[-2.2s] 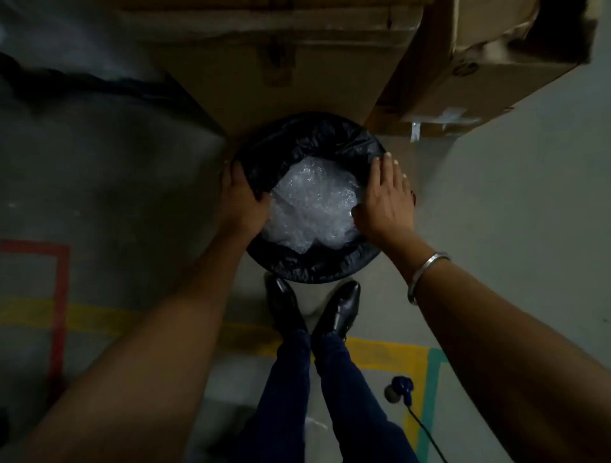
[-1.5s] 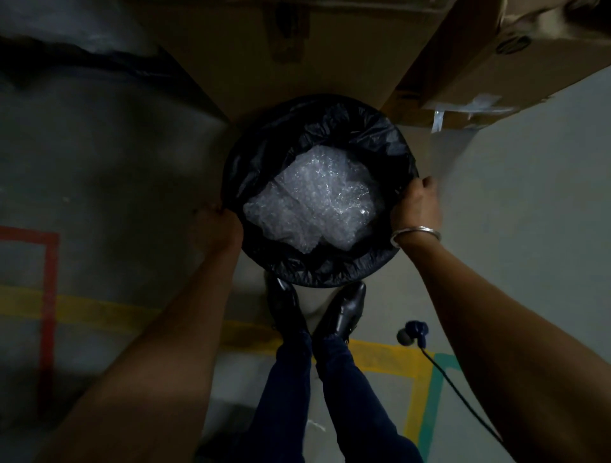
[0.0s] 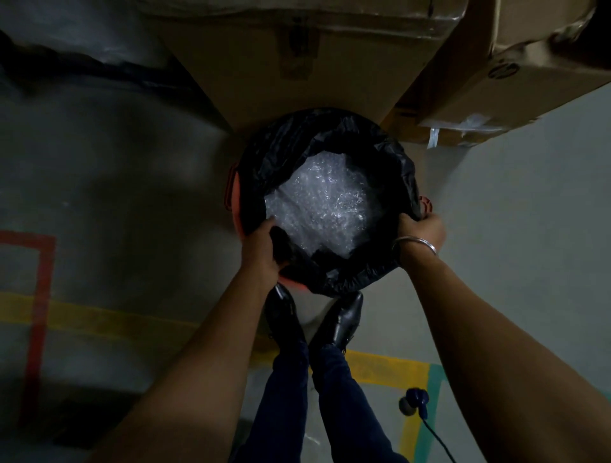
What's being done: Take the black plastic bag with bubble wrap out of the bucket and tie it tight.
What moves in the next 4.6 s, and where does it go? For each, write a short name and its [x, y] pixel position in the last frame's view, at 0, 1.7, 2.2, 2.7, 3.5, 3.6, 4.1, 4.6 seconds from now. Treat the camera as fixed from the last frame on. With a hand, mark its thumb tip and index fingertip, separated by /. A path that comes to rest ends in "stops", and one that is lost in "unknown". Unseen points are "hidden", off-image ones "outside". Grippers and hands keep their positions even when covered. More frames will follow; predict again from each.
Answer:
black trash bag with bubble wrap: [327, 200] [316, 180] [317, 206] [312, 200] [314, 207] [315, 207] [319, 199] [322, 190]
left hand: [282, 217]/[282, 219] [148, 171]/[151, 178] [160, 200]/[170, 191] [171, 186]/[167, 185] [213, 181]/[197, 184] [207, 173]/[191, 178] [308, 207]/[304, 199] [303, 189]/[320, 175]

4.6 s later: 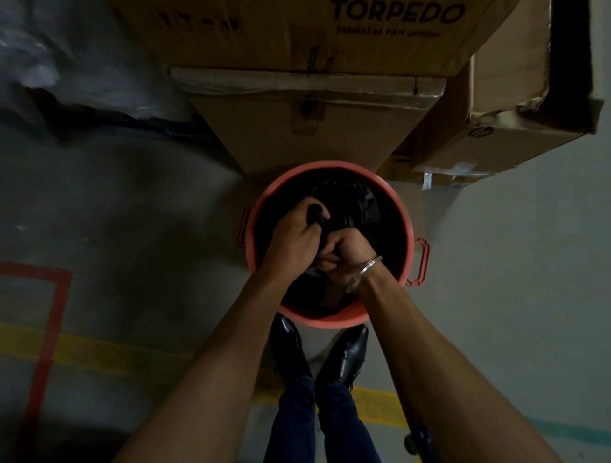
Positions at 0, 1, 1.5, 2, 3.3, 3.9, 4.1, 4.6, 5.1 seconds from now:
black trash bag with bubble wrap: [330, 234] [332, 243] [331, 239] [331, 240] [325, 243] stops
left hand: [314, 232]/[328, 221] [309, 245]/[328, 230] [319, 229]/[327, 210] [321, 231]/[319, 227] [287, 211]/[286, 215] [306, 217]/[300, 227] [297, 218]/[292, 227] [304, 214]/[296, 221] [296, 232]/[307, 239]
right hand: [322, 254]/[325, 248] [308, 253]/[307, 259] [338, 238]/[330, 240] [337, 241]/[331, 253] [344, 256]/[339, 259] [336, 268]/[344, 271] [336, 273]/[344, 276] [356, 272]/[358, 272] [335, 247]/[339, 246]

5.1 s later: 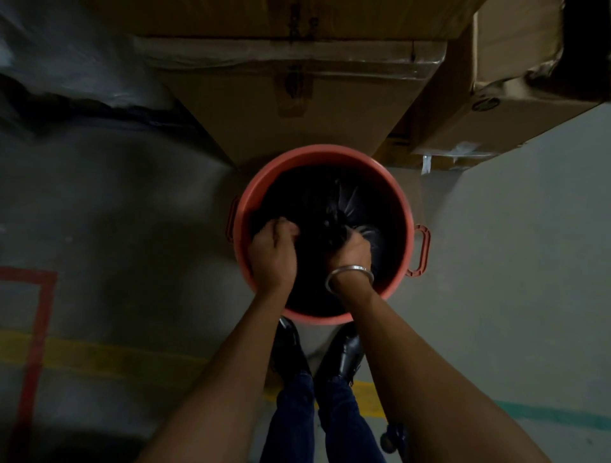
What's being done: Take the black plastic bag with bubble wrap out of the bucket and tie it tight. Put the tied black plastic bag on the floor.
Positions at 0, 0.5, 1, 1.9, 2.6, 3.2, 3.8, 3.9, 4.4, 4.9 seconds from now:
black trash bag with bubble wrap: [321, 237] [312, 235] [307, 238] [299, 240] [304, 231] [381, 192] outside outside outside [568, 209]
left hand: [286, 222]/[298, 230] [245, 255]/[241, 256] [256, 267]/[246, 253] [255, 255]/[246, 252] [240, 243]/[235, 242] [255, 202]/[256, 193] [443, 171]/[418, 168] [475, 176]/[438, 168] [548, 179]/[507, 171] [512, 180]/[482, 178]
right hand: [330, 238]/[334, 237] [332, 238]/[338, 219] [319, 226]/[337, 217] [304, 239]/[317, 220] [330, 208]/[341, 193] [442, 128]/[460, 122] outside outside outside [565, 195]/[572, 196]

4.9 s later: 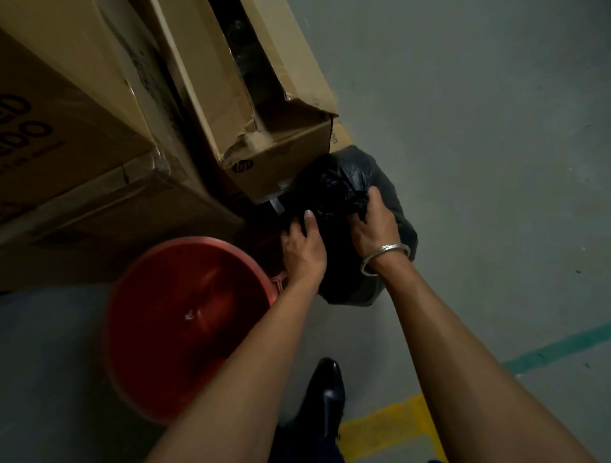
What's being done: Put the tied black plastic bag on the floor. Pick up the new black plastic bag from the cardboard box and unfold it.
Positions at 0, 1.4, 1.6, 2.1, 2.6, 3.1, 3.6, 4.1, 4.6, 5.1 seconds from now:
black trash bag with bubble wrap: [346, 224] [331, 235] [318, 235] [314, 234] [308, 238] [288, 269] [288, 269] [288, 269] [288, 269] hidden
left hand: [305, 212]/[297, 213] [321, 254]/[314, 252] [312, 254]/[307, 248] [313, 257]/[302, 246] [309, 252]/[295, 229] [252, 255]/[223, 210] [97, 279]/[11, 201] unknown
right hand: [349, 206]/[359, 202] [345, 207]/[344, 209] [334, 210]/[336, 204] [334, 230]/[334, 201] [325, 233]/[338, 190] [265, 249]/[277, 188] [101, 283]/[111, 166] unknown

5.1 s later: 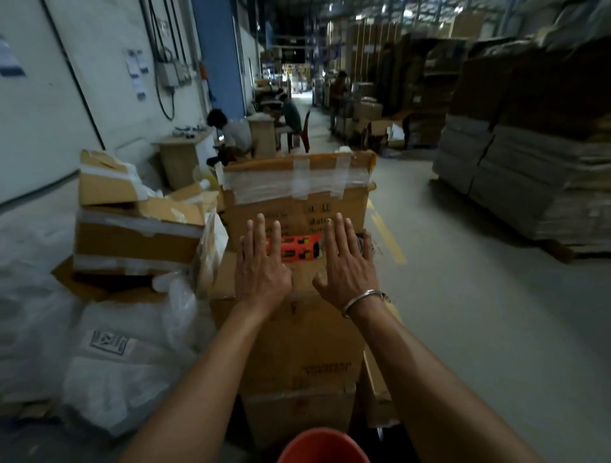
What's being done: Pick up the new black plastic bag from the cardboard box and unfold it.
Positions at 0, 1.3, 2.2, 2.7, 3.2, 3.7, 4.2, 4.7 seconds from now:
left hand: [282, 266]/[271, 221] [290, 181]/[286, 138] [297, 255]/[289, 229] [295, 257]/[290, 232] [294, 253]/[287, 231] [295, 255]/[290, 231] [297, 261]/[290, 235] [292, 259]/[290, 233]
right hand: [317, 277]/[334, 223] [332, 190]/[344, 137] [324, 236]/[322, 209] [316, 247]/[315, 236] [309, 243]/[307, 230] [312, 244]/[310, 231] [311, 248]/[313, 240] [312, 240]/[310, 240]

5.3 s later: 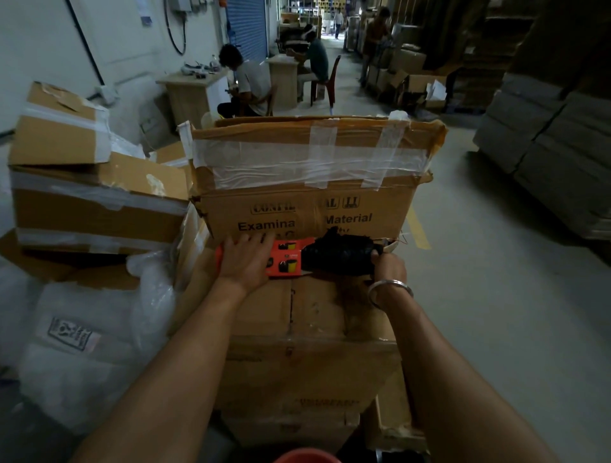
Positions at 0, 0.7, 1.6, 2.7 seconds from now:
roll of new black plastic bags: [339, 255] [353, 248] [338, 269] [318, 330]
red trash bag carton: [273, 259] [279, 261] [248, 278] [248, 278]
left hand: [264, 275]/[271, 237] [306, 289]/[293, 228] [319, 245]/[298, 247] [302, 312]/[310, 305]
right hand: [374, 252]/[373, 261] [388, 254]/[382, 253] [375, 274]/[371, 267] [328, 284]/[331, 283]

